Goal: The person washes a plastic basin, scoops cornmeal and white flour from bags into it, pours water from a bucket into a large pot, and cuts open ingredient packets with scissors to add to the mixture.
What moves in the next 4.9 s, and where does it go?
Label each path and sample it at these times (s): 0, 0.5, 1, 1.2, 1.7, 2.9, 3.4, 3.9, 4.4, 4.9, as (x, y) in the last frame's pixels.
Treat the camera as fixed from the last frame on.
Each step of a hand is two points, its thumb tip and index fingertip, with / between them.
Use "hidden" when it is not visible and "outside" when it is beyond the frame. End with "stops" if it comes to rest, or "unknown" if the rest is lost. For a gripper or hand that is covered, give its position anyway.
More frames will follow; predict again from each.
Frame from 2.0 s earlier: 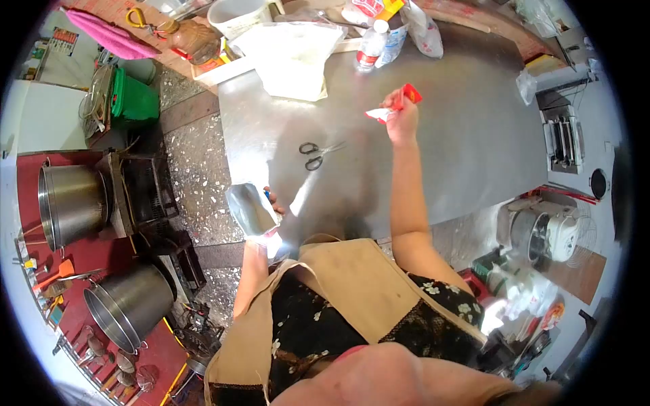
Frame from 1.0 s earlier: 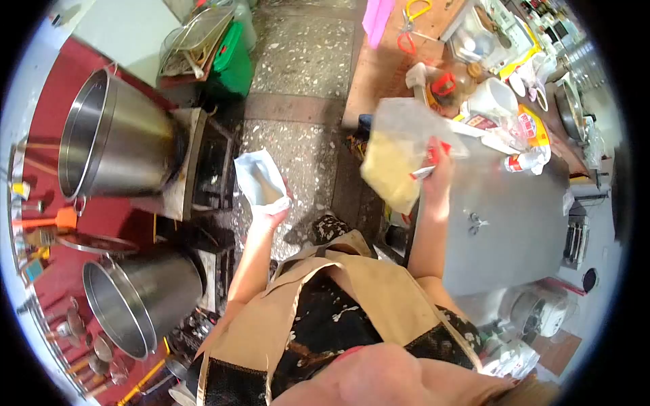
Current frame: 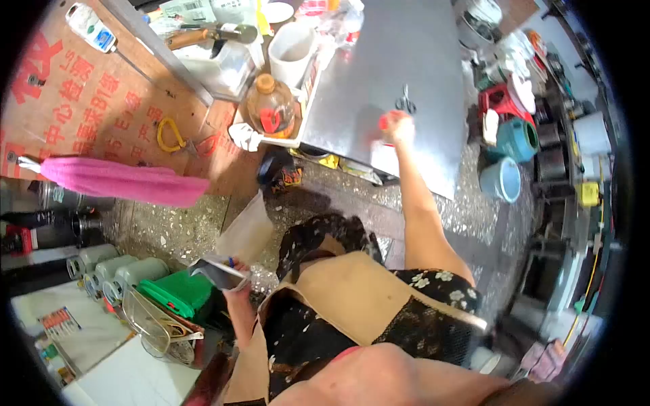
open silver foil pouch: (218, 273) (187, 278) (131, 248) (114, 225) (67, 157) (98, 43) (92, 61) (91, 57) (97, 62) (98, 57)
small red and white packet: (385, 130) (390, 138) (227, 117) (176, 116) (103, 123) (97, 53) (115, 57) (108, 49) (104, 45) (100, 38)
black-handled scissors: (405, 100) hidden hidden hidden hidden hidden (120, 48) stops
clear bag of yellowish powder: (247, 233) (208, 245) (141, 228) (126, 206) (78, 143) (108, 39) stops
left hand: (218, 266)/(228, 263) (178, 280)/(185, 269) (116, 248)/(123, 242) (101, 225)/(108, 220) (62, 157)/(67, 153) (94, 44)/(98, 42) (93, 60)/(94, 60) (93, 53)/(94, 54) (99, 56)/(100, 58) (103, 47)/(104, 51)
right hand: (384, 115)/(392, 115) (383, 119)/(399, 119) (267, 225)/(276, 225) (214, 215)/(222, 214) (97, 126)/(104, 121) (98, 50)/(100, 51) (115, 54)/(120, 54) (111, 44)/(112, 44) (107, 39)/(108, 40) (102, 34)/(104, 34)

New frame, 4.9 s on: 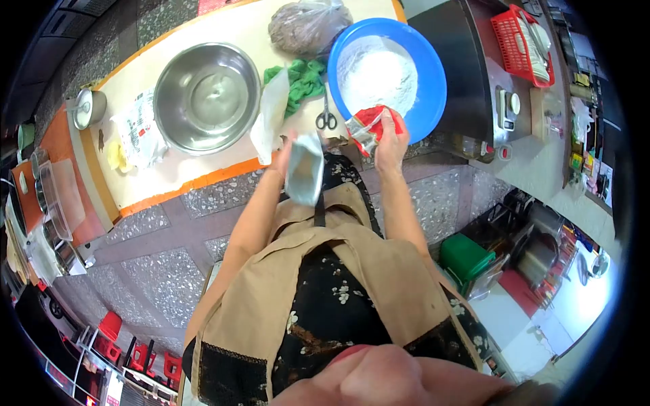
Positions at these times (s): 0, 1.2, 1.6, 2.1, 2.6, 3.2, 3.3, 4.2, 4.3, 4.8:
open silver foil pouch: (304, 170) (305, 112) stops
small red and white packet: (372, 128) (437, 97) (441, 79) (436, 78) (430, 76) (435, 80) (431, 78) (423, 78) (421, 76) (413, 80)
left hand: (296, 137)/(316, 143) (413, 73)/(412, 76) (424, 65)/(423, 64) (419, 71)/(419, 66) (414, 71)/(412, 65) (415, 72)/(416, 67) (415, 72)/(416, 68) (405, 72)/(404, 70) (406, 72)/(405, 70) (398, 75)/(398, 73)
right hand: (388, 111)/(379, 108) (447, 105)/(444, 102) (454, 95)/(456, 90) (457, 92)/(458, 86) (456, 92)/(455, 86) (452, 94)/(457, 85) (444, 95)/(452, 82) (435, 81)/(437, 75) (433, 80)/(435, 75) (422, 88)/(422, 76)

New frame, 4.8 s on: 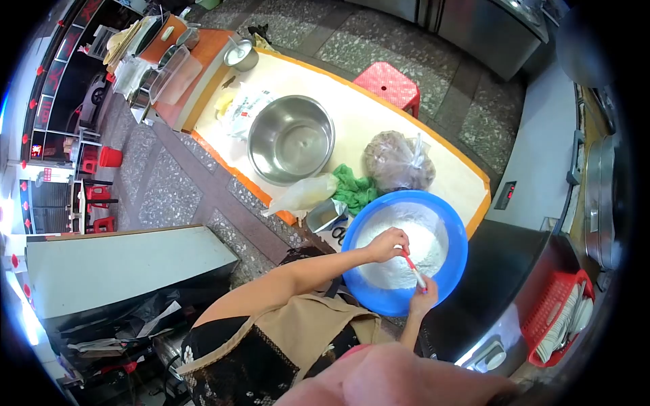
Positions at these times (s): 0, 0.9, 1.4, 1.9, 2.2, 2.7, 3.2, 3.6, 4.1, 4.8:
small red and white packet: (414, 270) (402, 275) (414, 283) (403, 286) (417, 267) (451, 234) (447, 236) (429, 261) (395, 296) (280, 228)
left hand: (404, 256)/(405, 254) (392, 265)/(392, 261) (400, 278)/(401, 275) (387, 288)/(389, 286) (405, 273)/(405, 270) (440, 243)/(438, 241) (444, 248)/(442, 246) (419, 278)/(417, 277) (370, 315)/(366, 314) (257, 253)/(260, 250)
right hand: (418, 282)/(428, 274) (405, 280)/(409, 279) (429, 292)/(430, 288) (429, 296)/(429, 285) (444, 263)/(444, 254) (471, 227)/(464, 217) (474, 229)/(470, 226) (442, 263)/(437, 262) (390, 315)/(385, 313) (278, 248)/(286, 247)

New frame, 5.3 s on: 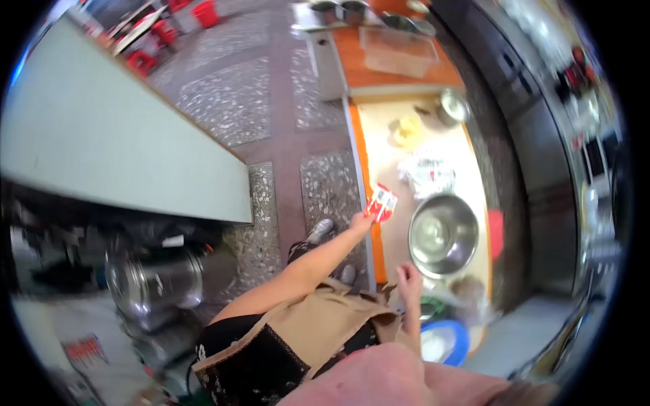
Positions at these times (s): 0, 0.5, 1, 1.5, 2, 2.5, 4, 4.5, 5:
small red and white packet: (382, 203) (381, 151) (380, 139) stops
black-handled scissors: hidden hidden hidden hidden (384, 324) (397, 244) (416, 169) stops
white printed plastic bag: (427, 174) (427, 174) (427, 174) (447, 178) (433, 173) (429, 164) (418, 157) stops
left hand: (373, 214)/(373, 218) (382, 159)/(381, 166) (416, 178)/(413, 184) (444, 179)/(440, 174) (421, 175)/(419, 171) (408, 168)/(408, 166) (407, 150)/(408, 150) stops
right hand: (399, 269)/(401, 266) (392, 244)/(395, 244) (396, 287)/(396, 289) (401, 315)/(404, 319) (383, 316)/(378, 320) (397, 242)/(398, 244) (419, 183)/(428, 176) (421, 180)/(422, 180) (416, 185)/(425, 176)

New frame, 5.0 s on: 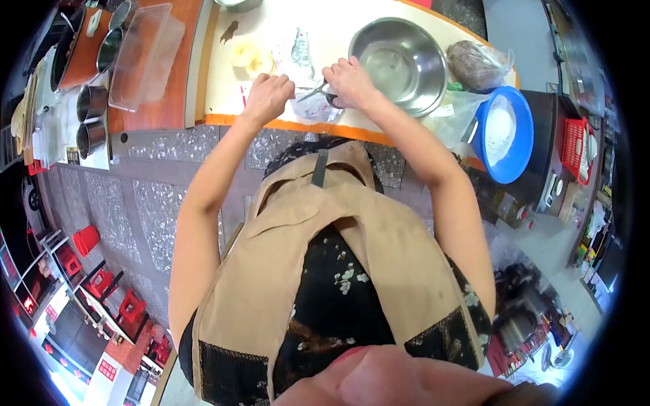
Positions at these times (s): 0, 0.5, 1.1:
black-handled scissors: (319, 91) (309, 93) (342, 90)
left hand: (289, 95)/(287, 95) (289, 91)/(287, 89) (249, 73)/(248, 74)
right hand: (339, 93)/(332, 78) (324, 93)/(319, 80) (332, 104)/(349, 89)

